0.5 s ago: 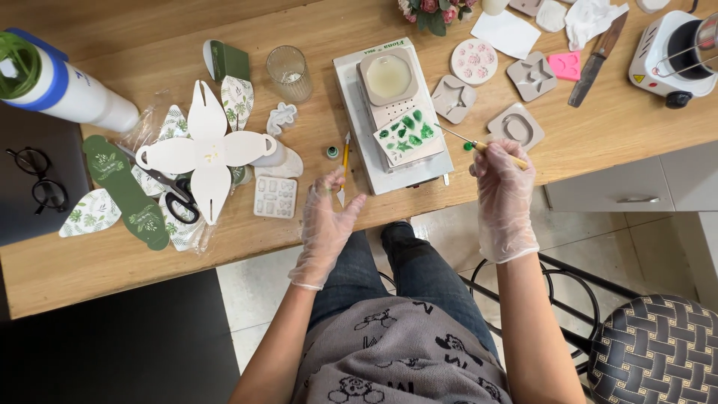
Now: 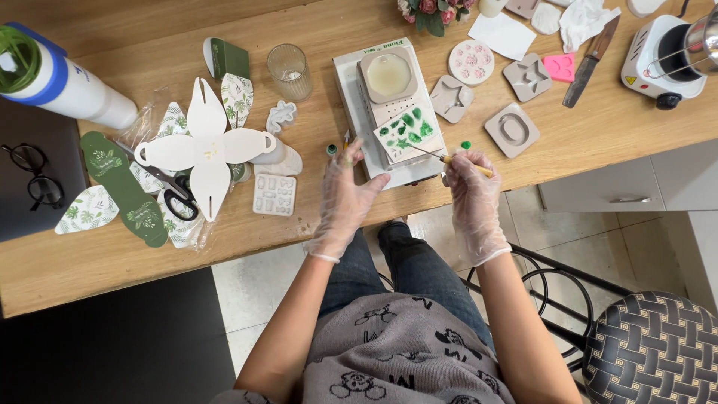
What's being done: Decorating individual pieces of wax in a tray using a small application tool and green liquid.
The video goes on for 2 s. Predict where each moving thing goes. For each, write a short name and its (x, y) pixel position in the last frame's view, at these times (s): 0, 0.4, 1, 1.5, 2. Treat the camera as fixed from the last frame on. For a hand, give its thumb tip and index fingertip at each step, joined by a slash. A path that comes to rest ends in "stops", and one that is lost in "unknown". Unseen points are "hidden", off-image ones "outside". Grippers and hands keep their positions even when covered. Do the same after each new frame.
left hand: (389, 176)/(360, 137) (404, 171)/(375, 127) stops
right hand: (455, 158)/(458, 158) (450, 162)/(454, 163) (452, 162)/(459, 160) (466, 149)/(472, 157) (470, 147)/(474, 156)

